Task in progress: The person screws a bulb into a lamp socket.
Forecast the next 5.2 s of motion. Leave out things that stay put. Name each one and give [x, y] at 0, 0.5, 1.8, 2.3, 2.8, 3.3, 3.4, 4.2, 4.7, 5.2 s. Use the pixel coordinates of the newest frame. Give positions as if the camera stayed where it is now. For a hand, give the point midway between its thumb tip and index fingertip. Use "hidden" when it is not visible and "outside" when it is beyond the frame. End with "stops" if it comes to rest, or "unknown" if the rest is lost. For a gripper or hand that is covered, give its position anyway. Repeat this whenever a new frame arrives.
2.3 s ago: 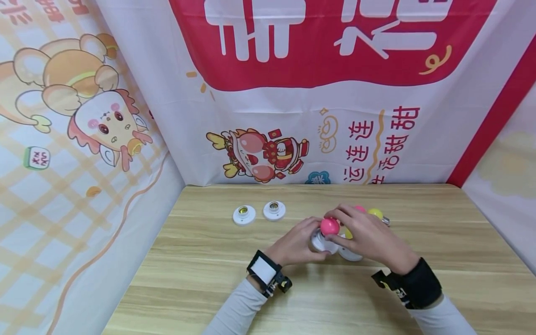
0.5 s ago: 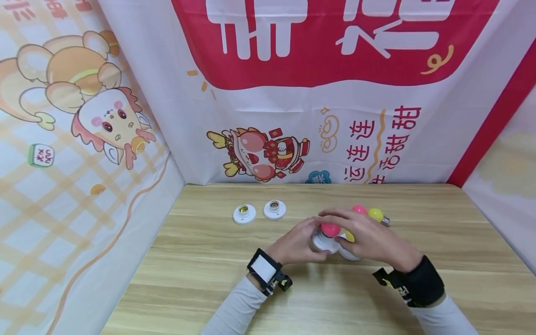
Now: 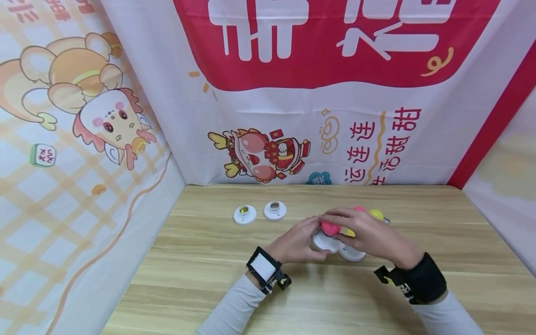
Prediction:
left hand: [326, 236] [327, 235] [323, 235] [319, 240] [318, 242] [317, 242] [315, 241] [282, 210] [275, 206] [275, 209]
right hand: [322, 229] [322, 228] [320, 227] [319, 232] [320, 234] [320, 234] [321, 232] [354, 211] [368, 214] [367, 216]

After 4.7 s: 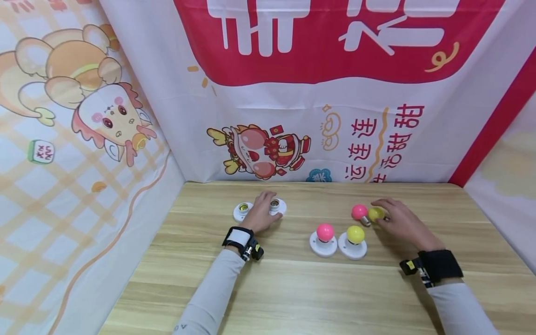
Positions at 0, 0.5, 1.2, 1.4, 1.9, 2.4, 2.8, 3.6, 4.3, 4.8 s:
white lamp socket: [276, 207] [276, 208] [275, 209] [275, 210] [276, 212] [281, 217] [286, 219] [296, 223] [306, 226] [315, 230]
yellow light bulb: [375, 214] [376, 214] [377, 214] [376, 213] [375, 210] [373, 208] [369, 206] [358, 206] [344, 207] [334, 208]
left hand: [275, 203] [275, 207] [274, 210] [274, 210] [275, 213] [280, 217] [285, 219] [294, 225] [305, 227] [314, 230]
right hand: [368, 212] [368, 214] [369, 214] [369, 213] [368, 211] [366, 208] [361, 207] [346, 207] [335, 210] [327, 211]

